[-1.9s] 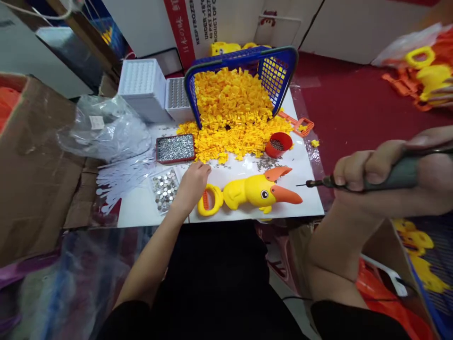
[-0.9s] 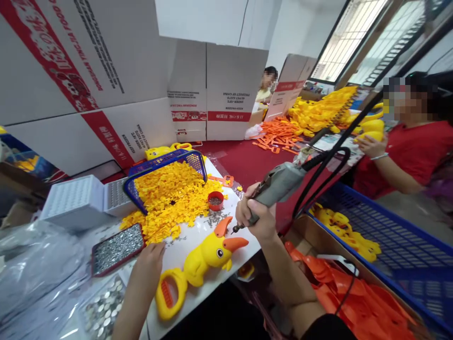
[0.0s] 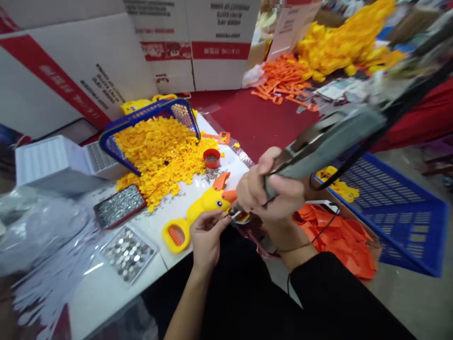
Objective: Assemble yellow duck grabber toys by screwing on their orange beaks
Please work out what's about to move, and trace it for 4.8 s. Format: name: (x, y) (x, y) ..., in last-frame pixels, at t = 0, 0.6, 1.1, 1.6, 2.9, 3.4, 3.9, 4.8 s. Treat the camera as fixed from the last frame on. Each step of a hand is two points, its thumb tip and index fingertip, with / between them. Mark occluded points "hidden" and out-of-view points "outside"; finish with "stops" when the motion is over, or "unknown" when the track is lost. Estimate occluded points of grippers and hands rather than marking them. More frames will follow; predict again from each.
grey electric screwdriver: (311, 156) (262, 185) (253, 184) (246, 183) (221, 176) (228, 179) (242, 168) (243, 192)
left hand: (229, 218)/(219, 213) (223, 217)/(220, 215) (210, 214)/(216, 212) (228, 261)/(232, 259) (228, 198)/(212, 184) (229, 199)/(212, 184) (169, 201)/(172, 200) (222, 218)/(217, 215)
right hand: (269, 176)/(265, 173) (271, 185)/(266, 184) unknown

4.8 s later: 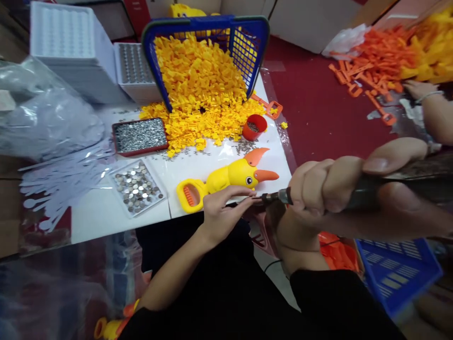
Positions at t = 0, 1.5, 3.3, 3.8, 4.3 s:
grey electric screwdriver: (368, 191) (350, 115) hidden hidden hidden
left hand: (256, 200)/(253, 194) (262, 181)/(242, 158) (195, 176)/(200, 168) (166, 159)/(172, 160) (204, 180)/(200, 174)
right hand: (387, 186)/(367, 177) (291, 123)/(294, 125) unknown

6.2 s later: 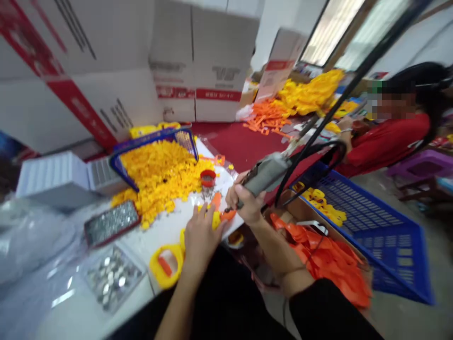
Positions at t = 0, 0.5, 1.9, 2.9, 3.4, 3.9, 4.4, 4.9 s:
yellow duck grabber toy with orange beak: (196, 234) (199, 230) (199, 229) (203, 227) (197, 226) stops
grey electric screwdriver: (262, 178) (253, 180) (236, 190) (280, 168) (269, 173) (278, 173) (286, 184) (290, 191)
left hand: (222, 220)/(214, 205) (222, 221)/(213, 203) (215, 216)/(214, 204) (205, 220)/(210, 214) (138, 231)/(144, 232) (163, 232)/(166, 226) (227, 230)/(222, 223) (223, 231)/(220, 225)
right hand: (236, 184)/(239, 184) (225, 186)/(231, 186) (217, 212)/(216, 197) (256, 181)/(254, 174) (245, 187)/(245, 183) (254, 184)/(254, 180) (261, 194)/(257, 191) (265, 202)/(256, 197)

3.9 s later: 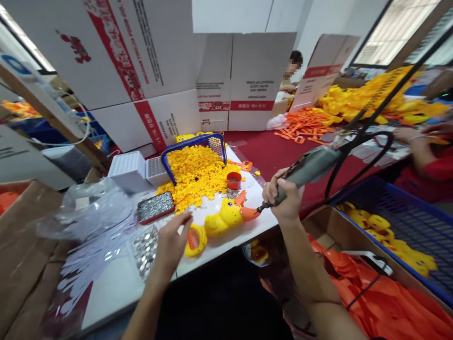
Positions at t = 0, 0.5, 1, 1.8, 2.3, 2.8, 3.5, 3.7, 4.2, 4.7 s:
grey electric screwdriver: (306, 172) (313, 181) (317, 189) (291, 164) (273, 165) (268, 167) (261, 171) (263, 171) (267, 172) (269, 172)
left hand: (191, 219)/(194, 215) (247, 224)/(243, 219) (244, 227)/(241, 222) (246, 212)/(240, 202) (247, 215)/(238, 202) (248, 214)/(234, 199) (238, 204)/(239, 206) (238, 206)/(240, 206) stops
right hand: (278, 181)/(278, 178) (284, 189)/(280, 187) (286, 194)/(278, 192) (263, 168)/(266, 171) (247, 169)/(251, 172) unknown

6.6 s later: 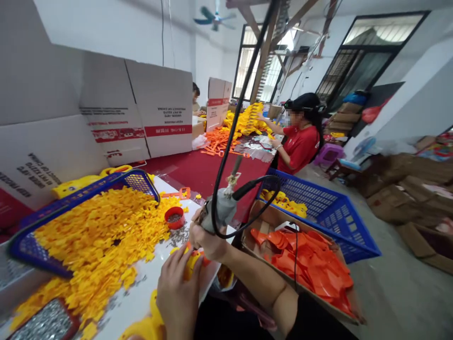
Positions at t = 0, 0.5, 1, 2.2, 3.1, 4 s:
grey electric screwdriver: (219, 210) (201, 211) (207, 200) (224, 197) (217, 203) (200, 205)
left hand: (197, 257)/(192, 247) (187, 255)/(183, 251) (194, 254)/(180, 247) (191, 247)/(192, 250) (199, 251)/(187, 244) (198, 253)/(185, 247)
right hand: (187, 227)/(194, 224) (163, 237)/(182, 233) (183, 214)/(192, 218) (199, 209)/(203, 207) (188, 221)/(194, 216) (177, 231)/(181, 221)

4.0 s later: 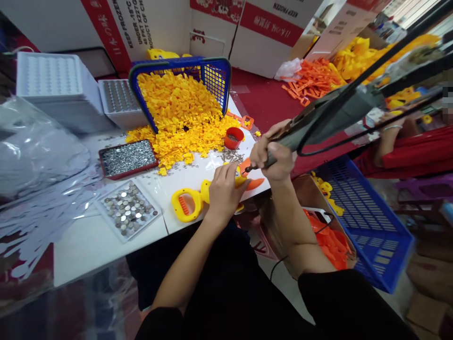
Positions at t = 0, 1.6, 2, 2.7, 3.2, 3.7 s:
yellow duck grabber toy with orange beak: (219, 188) (150, 247) (116, 306) outside (76, 320) (77, 304)
grey electric screwdriver: (311, 127) (383, 90) hidden hidden hidden hidden
right hand: (273, 140)/(273, 136) (193, 223)/(204, 236) (164, 260)/(182, 267) (80, 304)/(71, 308) (70, 221)/(73, 219) (43, 220)/(54, 211)

